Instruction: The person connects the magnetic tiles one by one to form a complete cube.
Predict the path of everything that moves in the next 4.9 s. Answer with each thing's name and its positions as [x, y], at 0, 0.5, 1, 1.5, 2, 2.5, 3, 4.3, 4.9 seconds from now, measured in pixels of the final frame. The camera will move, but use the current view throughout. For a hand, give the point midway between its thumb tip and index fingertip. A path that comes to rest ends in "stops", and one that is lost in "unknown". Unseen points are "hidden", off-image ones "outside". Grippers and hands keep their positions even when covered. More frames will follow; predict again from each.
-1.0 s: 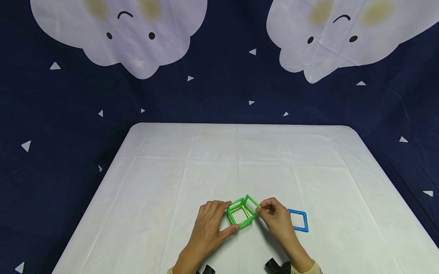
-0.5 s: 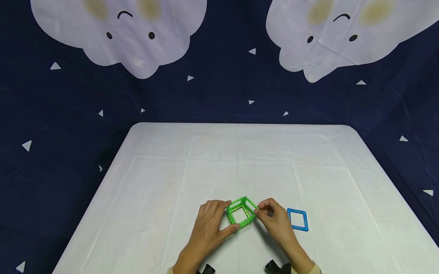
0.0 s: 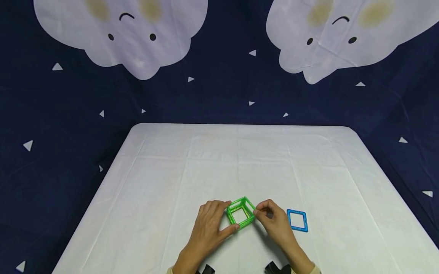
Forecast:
blue square magnetic tile: [297, 221] [297, 221] [297, 221] [297, 221] [297, 221] [298, 220] [297, 221] [270, 202] [251, 201]
right hand: [256, 211] [255, 211] [258, 212] [281, 214] [299, 220] [302, 221] [302, 223] [275, 204] [256, 205]

